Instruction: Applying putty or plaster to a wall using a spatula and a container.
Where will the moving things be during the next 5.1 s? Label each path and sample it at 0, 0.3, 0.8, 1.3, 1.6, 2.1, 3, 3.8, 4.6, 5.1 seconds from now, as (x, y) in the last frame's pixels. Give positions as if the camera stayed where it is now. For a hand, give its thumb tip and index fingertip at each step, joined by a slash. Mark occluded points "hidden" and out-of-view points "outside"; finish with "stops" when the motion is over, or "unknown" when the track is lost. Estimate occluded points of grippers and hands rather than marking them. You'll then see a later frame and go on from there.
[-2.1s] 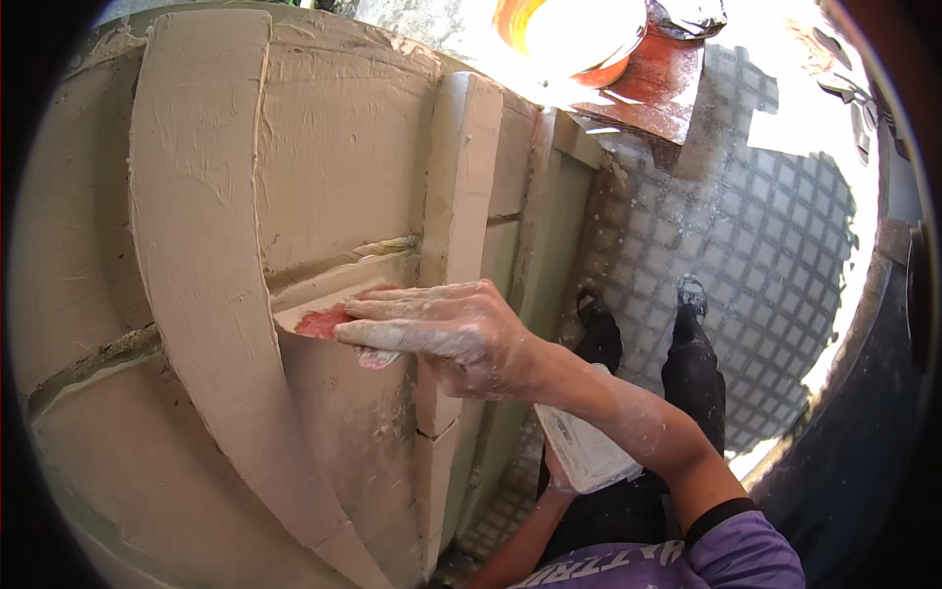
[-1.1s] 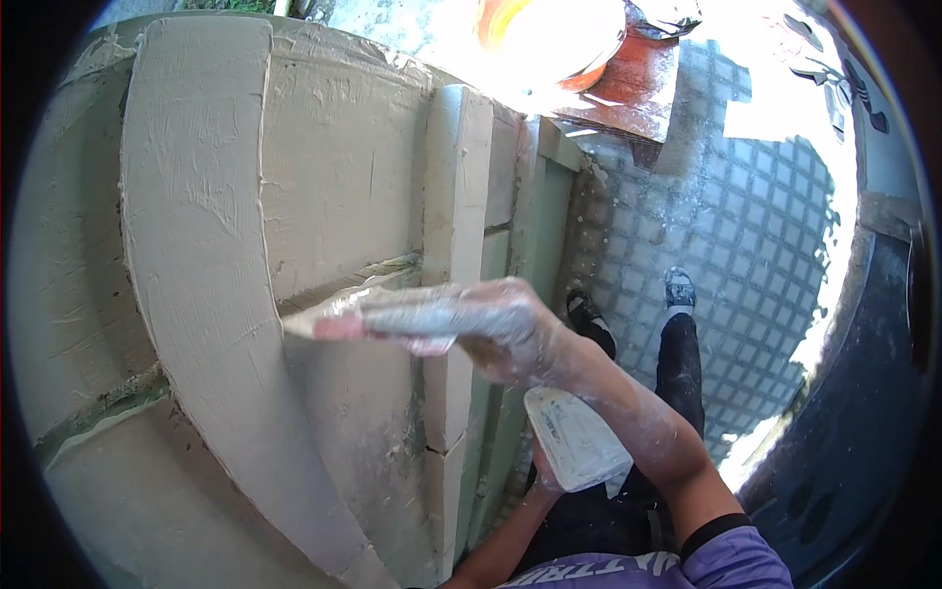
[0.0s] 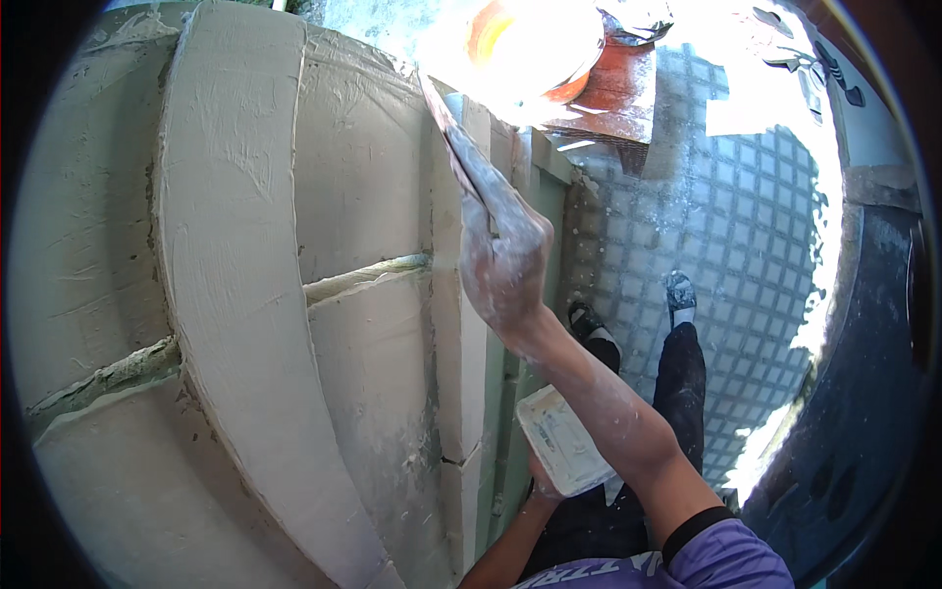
red putty spatula: (439, 112) (428, 308) (602, 399) (583, 433) (588, 452) (491, 444) (424, 385) (393, 443) (379, 362) (418, 375)
white rectangular putty container: (567, 439) (570, 436) (592, 396) (584, 430) (568, 444) (560, 482) (556, 495) (571, 499) (570, 494) (564, 493)
left hand: (529, 434)/(561, 413) (524, 418)/(560, 389) (528, 398)/(580, 366) (531, 431)/(576, 397) (513, 447)/(563, 413) (515, 482)/(559, 458) (513, 502)/(546, 472) (529, 499)/(563, 473) stops
right hand: (476, 195)/(455, 153) (486, 322)/(472, 282) (616, 428)/(609, 394) (592, 445)/(588, 412) (595, 458)/(596, 419) (507, 465)/(496, 445) (464, 409)/(430, 426) (416, 467)/(401, 445) (429, 382)/(405, 358) (454, 406)/(429, 381)

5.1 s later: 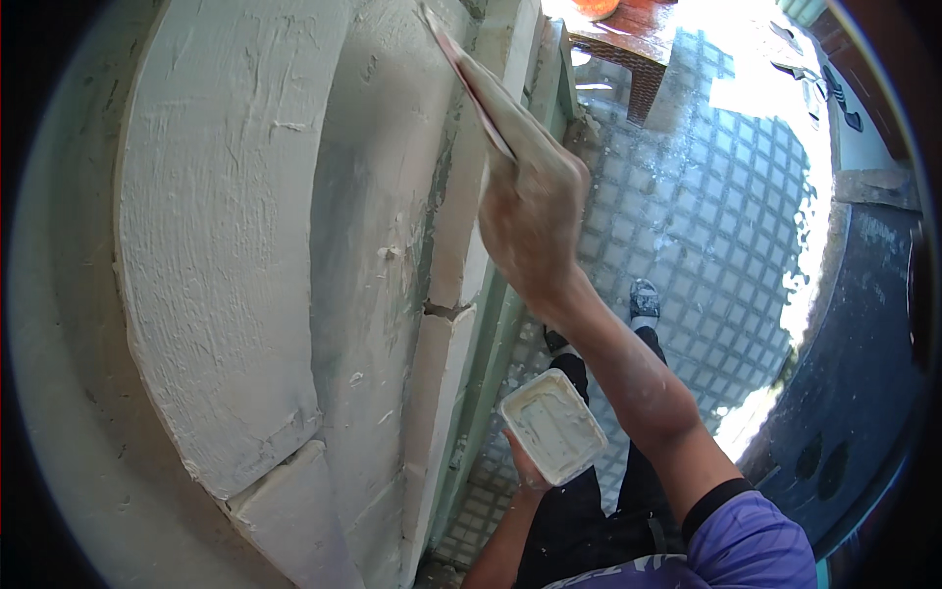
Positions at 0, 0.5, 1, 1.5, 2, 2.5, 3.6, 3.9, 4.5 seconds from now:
red putty spatula: (455, 63) (451, 139) (425, 178) (410, 152) (415, 54) outside (374, 240) (448, 204) (515, 55)
white rectangular putty container: (553, 426) (558, 433) (558, 436) (560, 434) (566, 431) (563, 431) (582, 436) (576, 433) (564, 428)
left hand: (499, 431)/(541, 400) (503, 433)/(540, 406) (508, 434)/(539, 404) (510, 438)/(544, 406) (512, 436)/(553, 404) (508, 438)/(547, 405) (526, 438)/(558, 404) unknown
right hand: (488, 130)/(462, 84) (465, 227)/(449, 152) (456, 237)/(447, 169) (433, 213)/(430, 146) (445, 110)/(425, 45) (449, 38)/outside (413, 303)/(385, 223) (476, 286)/(464, 212) (511, 94)/(499, 46)

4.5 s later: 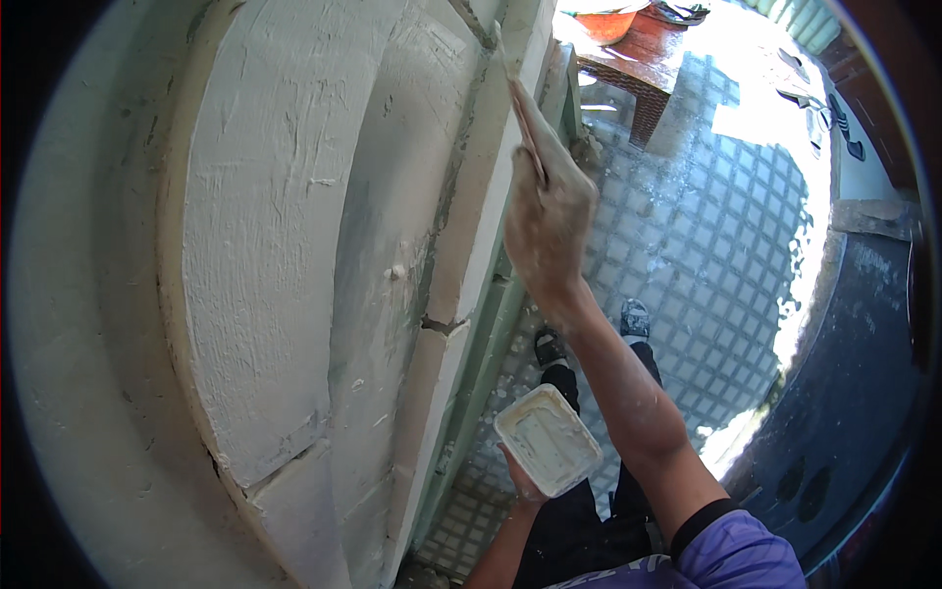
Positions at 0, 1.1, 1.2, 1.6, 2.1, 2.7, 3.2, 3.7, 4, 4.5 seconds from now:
red putty spatula: (518, 100) (487, 13) (468, 60) (529, 87) (502, 61) (489, 89) (528, 153) (459, 125) (498, 84) (502, 59)
right hand: (511, 139)/(504, 90) (517, 76)/(507, 44) (482, 106)/(471, 66) (530, 118)/(516, 111) (497, 102)/(486, 115) (488, 120)/(485, 115) (515, 171)/(499, 156) (451, 172)/(447, 161) (479, 123)/(490, 127) (502, 61)/(505, 69)

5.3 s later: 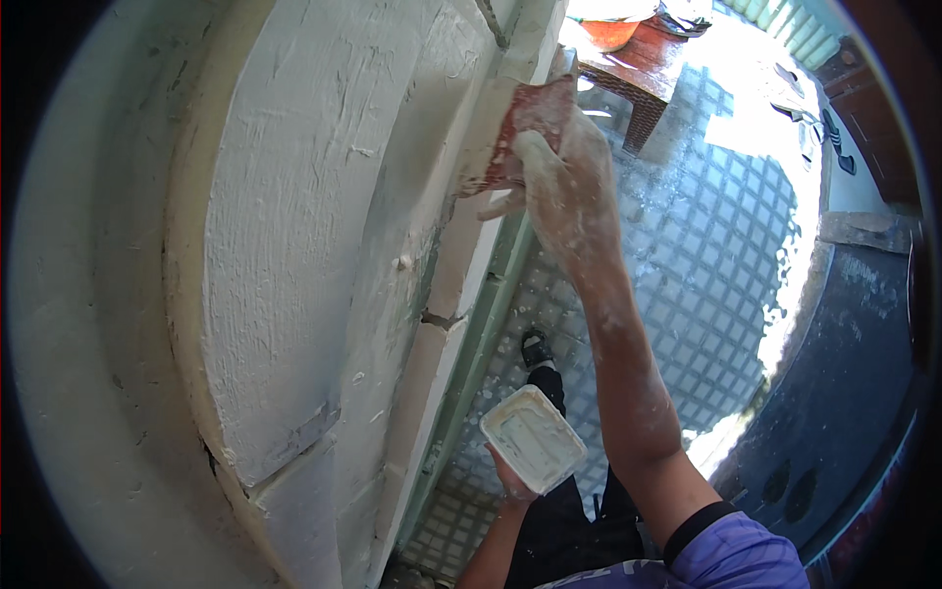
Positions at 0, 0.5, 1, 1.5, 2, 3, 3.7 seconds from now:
red putty spatula: (517, 133) (481, 157) (498, 203) (454, 164) (439, 165) (439, 227) (674, 434)
white rectangular putty container: (533, 439) (533, 442) (532, 442) (511, 454) (499, 457) hidden (558, 438)
left hand: (482, 444)/(517, 415) (486, 444)/(525, 417) (485, 447)/(516, 417) (481, 476)/(516, 434) (482, 448)/(513, 426) unknown
right hand: (501, 144)/(504, 135) (454, 230)/(465, 221) (443, 255)/(455, 232) (432, 222)/(451, 183) (414, 212)/(428, 193) (440, 283)/(443, 230) (686, 455)/(673, 427)

